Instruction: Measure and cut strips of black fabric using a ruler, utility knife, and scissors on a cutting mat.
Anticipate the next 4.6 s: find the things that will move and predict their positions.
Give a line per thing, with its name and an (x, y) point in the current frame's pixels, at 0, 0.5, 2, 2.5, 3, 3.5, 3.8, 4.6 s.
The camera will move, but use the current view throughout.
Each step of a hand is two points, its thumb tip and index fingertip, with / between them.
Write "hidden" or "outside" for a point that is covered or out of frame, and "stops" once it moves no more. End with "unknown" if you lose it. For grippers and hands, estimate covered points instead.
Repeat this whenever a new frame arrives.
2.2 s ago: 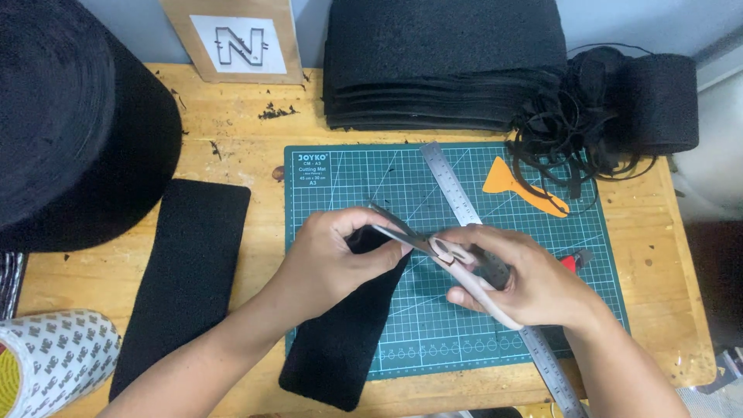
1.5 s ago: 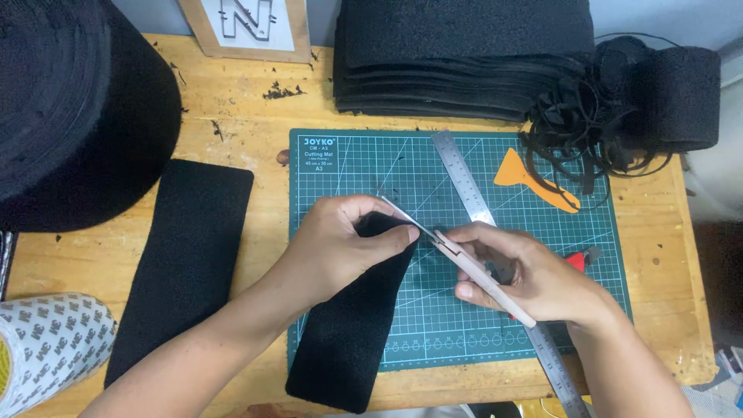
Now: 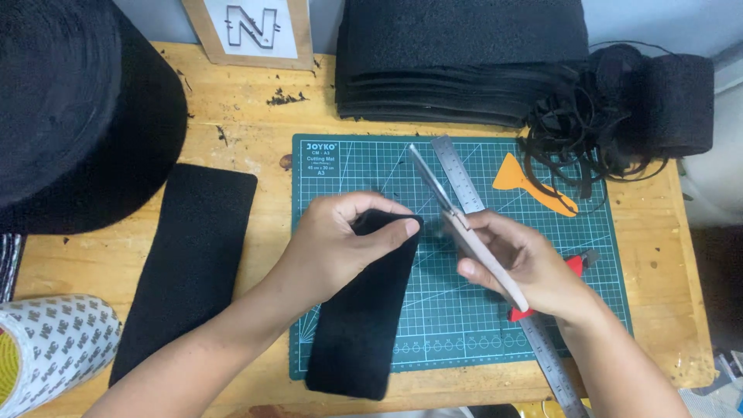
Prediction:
scissors with pale pink handles: (462, 232) (481, 218) (465, 218) (461, 231) (487, 216) (471, 225) (468, 228) (465, 235)
black fabric strip: (365, 311) (400, 304) (359, 296) (355, 300) (372, 322) (378, 270) (376, 289) (365, 297)
left hand: (410, 223)/(414, 211) (411, 217)/(420, 198) (405, 212)/(398, 199) (410, 216)/(405, 198) (421, 256)/(420, 224) (409, 207)/(410, 195) (410, 213)/(417, 214) (413, 215)/(423, 213)
right hand: (458, 266)/(447, 236) (458, 260)/(456, 222) (443, 263)/(441, 229) (444, 272)/(440, 235) (452, 251)/(467, 216) (443, 272)/(451, 243) (438, 269)/(443, 240) (457, 273)/(450, 237)

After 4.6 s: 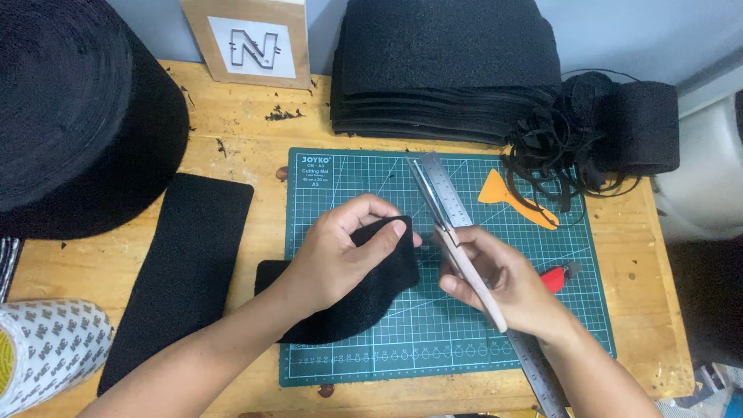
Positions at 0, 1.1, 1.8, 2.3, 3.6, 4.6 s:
scissors with pale pink handles: (452, 244) (446, 253) (445, 254) (444, 253) (438, 255) (438, 260)
left hand: (402, 223)/(411, 222) (408, 243)/(416, 230) (407, 243)/(414, 233) (408, 244)/(411, 233) (402, 246)/(410, 240) (409, 243)/(414, 246)
right hand: (444, 281)/(437, 246) (437, 287)/(443, 226) (437, 280)/(444, 231) (437, 271)/(446, 223) (425, 285)/(442, 236) (433, 303)/(433, 250)

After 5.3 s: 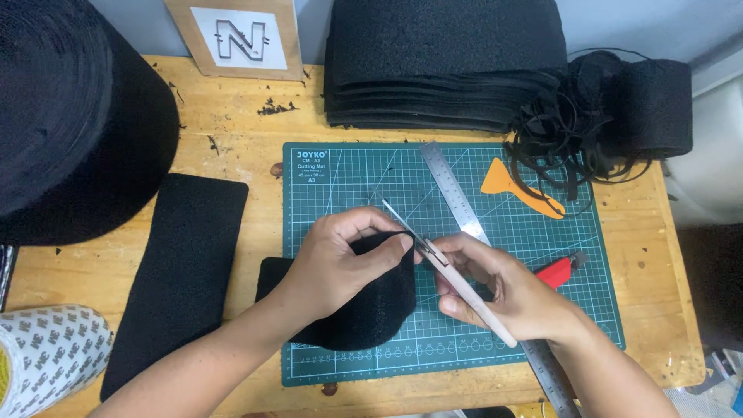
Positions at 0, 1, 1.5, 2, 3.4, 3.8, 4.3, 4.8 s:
scissors with pale pink handles: (442, 266) (452, 241) (467, 240) (466, 249) (450, 268) (448, 268) (458, 260) (459, 245)
black fabric strip: (361, 309) (357, 305) (355, 302) (344, 311) (345, 314) (345, 315) (344, 313) (357, 301)
left hand: (411, 242)/(415, 251) (406, 235)/(412, 230) (404, 231)/(412, 226) (405, 248)/(413, 236) (413, 249)/(414, 262) (413, 248)/(412, 262) (412, 248)/(414, 259) (405, 228)/(411, 222)
right hand: (436, 305)/(417, 264) (446, 284)/(430, 257) (458, 282)/(445, 236) (457, 285)/(452, 216) (451, 306)/(437, 268) (448, 308)/(436, 270) (455, 301)/(441, 268) (452, 292)/(437, 257)

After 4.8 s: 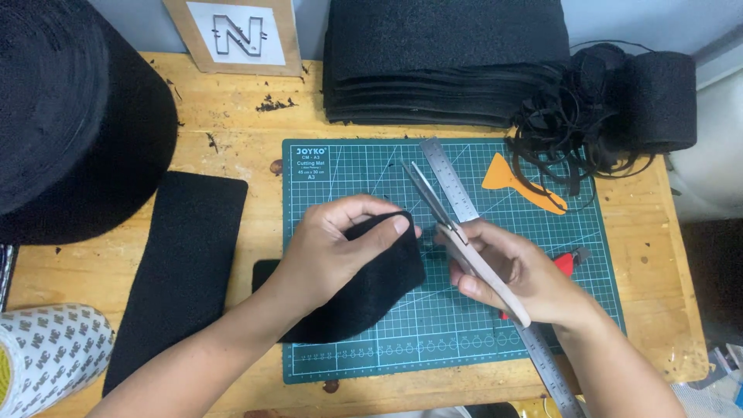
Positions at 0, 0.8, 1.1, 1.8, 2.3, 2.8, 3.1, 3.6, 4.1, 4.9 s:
scissors with pale pink handles: (460, 240) (441, 247) (440, 248) (437, 248) (437, 248) (437, 249) (436, 249) (457, 229) (468, 229) (441, 243)
black fabric strip: (358, 296) (367, 296) (366, 296) (367, 296) (367, 297) (366, 297) (366, 297) (368, 291) (371, 285) (359, 304)
right hand: (453, 287)/(438, 252) (436, 293)/(426, 251) (438, 291)/(428, 250) (432, 290)/(423, 254) (431, 288)/(421, 247) (431, 289)/(421, 250) (432, 288)/(421, 251) (442, 267)/(435, 244) (441, 263)/(447, 233) (431, 285)/(423, 250)

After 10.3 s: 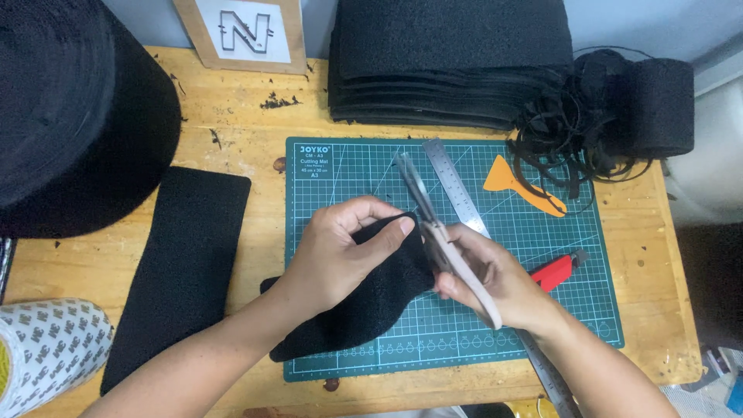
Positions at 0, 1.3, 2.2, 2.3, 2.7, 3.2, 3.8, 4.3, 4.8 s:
scissors with pale pink handles: (440, 238) (454, 241) (448, 256) (448, 256) (445, 256) (444, 258) (442, 258) (442, 253) (465, 238)
black fabric strip: (361, 300) (338, 311) (339, 313) (339, 313) (338, 313) (338, 314) (339, 315) (338, 311) (343, 310)
left hand: (407, 222)/(414, 221) (407, 241)/(419, 221) (410, 237)/(418, 233) (411, 237)/(417, 235) (413, 238)/(417, 238) (413, 239)/(417, 239) (410, 241)/(415, 241) (409, 238)/(416, 238) (411, 232)/(420, 230)
right hand: (433, 280)/(422, 255) (442, 270)/(452, 209) (448, 301)/(430, 262) (445, 302)/(427, 262) (444, 301)/(427, 262) (444, 299)/(428, 258) (443, 300)/(429, 259) (441, 293)/(431, 261) (456, 280)/(445, 233)

